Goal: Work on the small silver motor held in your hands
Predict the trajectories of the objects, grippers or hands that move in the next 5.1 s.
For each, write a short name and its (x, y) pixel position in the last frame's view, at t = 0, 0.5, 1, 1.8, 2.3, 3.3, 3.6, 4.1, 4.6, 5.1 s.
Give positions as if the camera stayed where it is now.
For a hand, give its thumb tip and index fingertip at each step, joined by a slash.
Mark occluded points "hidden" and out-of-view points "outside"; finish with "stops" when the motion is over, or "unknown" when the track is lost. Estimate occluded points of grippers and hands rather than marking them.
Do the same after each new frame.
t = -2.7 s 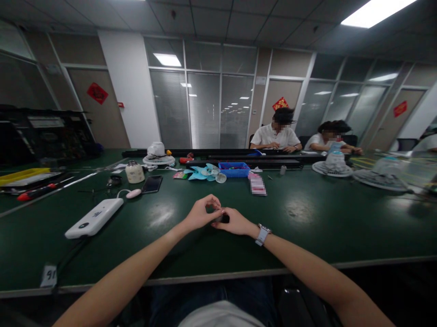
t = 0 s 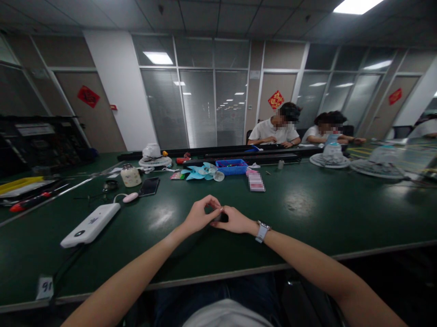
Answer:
left hand: (221, 209)/(220, 207) (222, 210)/(220, 207) (221, 210)/(220, 207) (219, 211)/(217, 204) (218, 211)/(217, 203) (219, 211)/(218, 206) (219, 210)/(219, 207) (220, 209)/(219, 205) (219, 206)/(212, 199) (202, 204)/(196, 199)

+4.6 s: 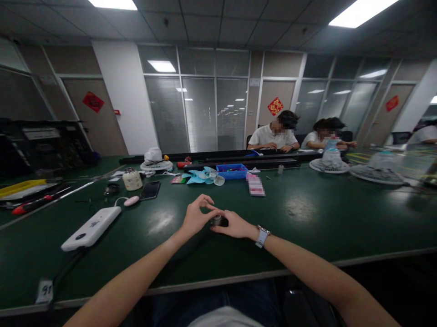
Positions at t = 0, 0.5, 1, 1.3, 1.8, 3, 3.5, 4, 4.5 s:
tiny screw: hidden hidden hidden (213, 206) (218, 215) hidden hidden hidden hidden
left hand: (219, 210)/(212, 203) (202, 208)/(196, 203) (201, 210)/(197, 204) (212, 204)/(206, 201) (218, 212)/(211, 207) (219, 216)/(216, 208) stops

